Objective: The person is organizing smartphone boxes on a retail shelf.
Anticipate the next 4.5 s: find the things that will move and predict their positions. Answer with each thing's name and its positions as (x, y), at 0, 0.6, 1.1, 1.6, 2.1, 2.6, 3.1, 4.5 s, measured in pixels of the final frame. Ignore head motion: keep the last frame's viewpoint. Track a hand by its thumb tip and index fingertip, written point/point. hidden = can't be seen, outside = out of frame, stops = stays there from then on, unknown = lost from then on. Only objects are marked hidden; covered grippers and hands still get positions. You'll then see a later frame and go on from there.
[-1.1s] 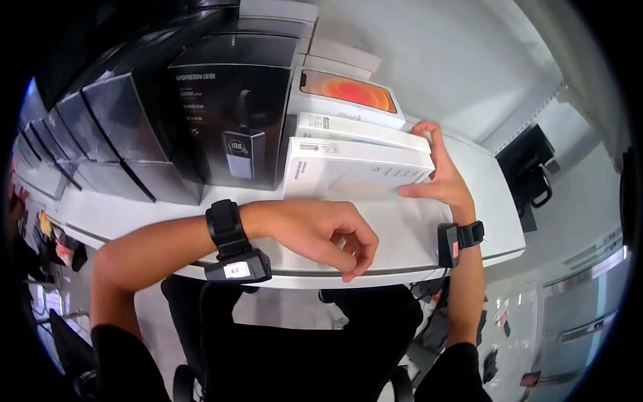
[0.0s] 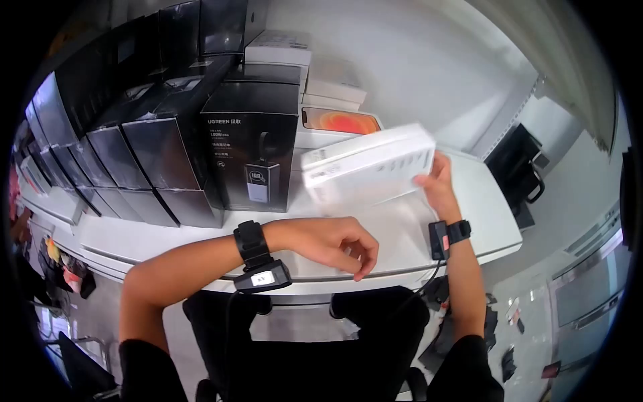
white UGREEN box with pink product picture: (372, 176) (440, 159) (420, 153) (414, 151) (411, 139) (411, 136) (412, 136) (431, 127)
white UGREEN box with blue product picture: (364, 147) (421, 139) (394, 132) (392, 125) (391, 117) (391, 115) (393, 114) (402, 137)
right hand: (414, 175)/(407, 145) (472, 144)/(476, 135) (424, 156)/(434, 132) (401, 192)/(404, 155) (403, 174)/(417, 143) (404, 170)/(416, 142) (405, 167)/(417, 142) (443, 145)/(434, 145)

